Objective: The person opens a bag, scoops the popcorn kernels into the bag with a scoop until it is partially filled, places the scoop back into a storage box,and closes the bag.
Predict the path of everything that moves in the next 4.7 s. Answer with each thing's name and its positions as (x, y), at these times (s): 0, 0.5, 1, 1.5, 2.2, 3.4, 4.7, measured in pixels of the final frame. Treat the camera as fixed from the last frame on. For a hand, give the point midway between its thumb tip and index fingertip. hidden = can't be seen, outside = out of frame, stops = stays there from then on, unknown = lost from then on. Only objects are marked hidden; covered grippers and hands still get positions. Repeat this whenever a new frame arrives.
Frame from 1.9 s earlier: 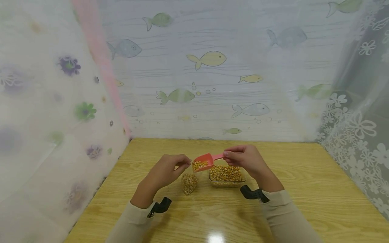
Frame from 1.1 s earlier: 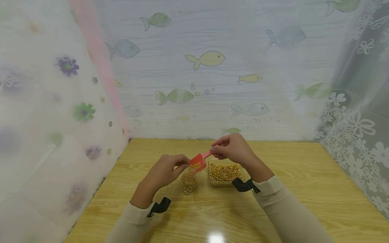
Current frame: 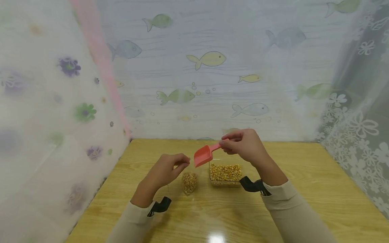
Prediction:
pink plastic scoop: (205, 155) (218, 154) (226, 162) (223, 168) (236, 168) (232, 170) (234, 165)
right hand: (219, 142) (236, 146) (243, 154) (238, 159) (250, 158) (245, 161) (251, 158)

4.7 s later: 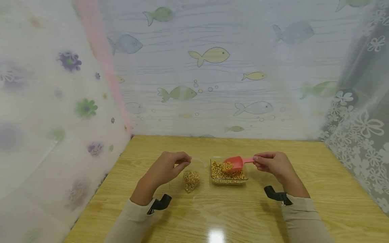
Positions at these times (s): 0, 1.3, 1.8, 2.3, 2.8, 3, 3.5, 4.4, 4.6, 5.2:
pink plastic scoop: (235, 163) (214, 154) (208, 155) (203, 162) (211, 167) (224, 162) (237, 163) (234, 171) (234, 171) (240, 170)
right hand: (253, 157) (231, 144) (222, 143) (215, 143) (221, 143) (234, 144) (253, 152) (249, 162) (248, 162) (226, 164)

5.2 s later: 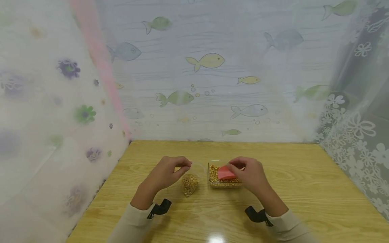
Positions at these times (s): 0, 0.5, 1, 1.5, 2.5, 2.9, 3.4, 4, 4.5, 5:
left hand: (189, 168) (190, 164) (192, 157) (191, 166) (181, 168) (180, 170) (181, 172) (183, 175) stops
right hand: (224, 166) (198, 179) (197, 178) (200, 177) (203, 172) (202, 172) (188, 174) (184, 175) stops

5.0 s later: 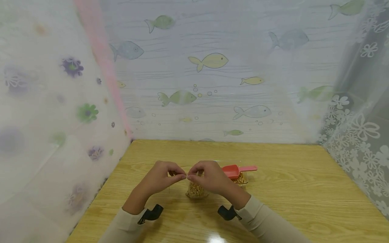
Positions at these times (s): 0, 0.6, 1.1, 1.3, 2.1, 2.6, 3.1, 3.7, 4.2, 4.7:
clear zip bag of popcorn kernels: (195, 188) (195, 188) (195, 188) (195, 187) (189, 180) (190, 179) (189, 179) (191, 179) (191, 179) (188, 171)
left hand: (185, 177) (185, 177) (185, 177) (186, 177) (181, 170) (180, 169) (181, 169) (181, 169) (180, 169) (176, 160)
right hand: (186, 177) (186, 177) (186, 177) (186, 178) (183, 170) (190, 170) (190, 169) (199, 171) (203, 171) (199, 161)

